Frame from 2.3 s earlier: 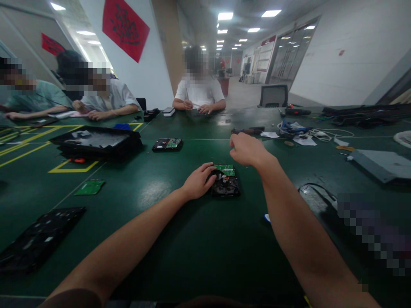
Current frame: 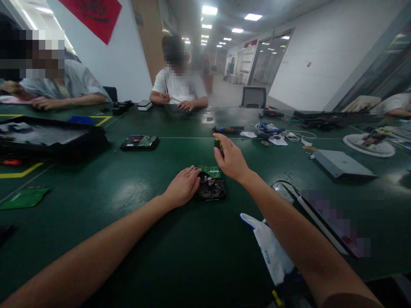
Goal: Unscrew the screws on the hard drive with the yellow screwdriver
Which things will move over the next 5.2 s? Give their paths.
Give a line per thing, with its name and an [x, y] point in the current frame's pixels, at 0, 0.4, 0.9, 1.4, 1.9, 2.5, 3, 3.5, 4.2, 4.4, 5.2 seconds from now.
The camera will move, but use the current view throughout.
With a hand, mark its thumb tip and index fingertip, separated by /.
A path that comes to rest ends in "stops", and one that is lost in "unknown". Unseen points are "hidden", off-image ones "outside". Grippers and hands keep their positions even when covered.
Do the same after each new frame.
yellow and black screwdriver: [218, 145] [226, 147] [224, 147] [227, 148] [227, 149] [227, 148] [228, 148] [226, 149] [228, 147] stops
left hand: [200, 180]/[201, 170] [200, 178]/[203, 170] [200, 178]/[203, 172] [212, 187]/[209, 168] [217, 196]/[214, 173] stops
right hand: [217, 149]/[213, 135] [224, 150]/[223, 134] [223, 150]/[223, 137] [224, 150]/[225, 136] [223, 152]/[227, 137] [223, 153]/[229, 136] [224, 151]/[231, 135] [221, 152]/[228, 137] [226, 150]/[230, 133] [224, 150]/[230, 134] [227, 150]/[231, 135]

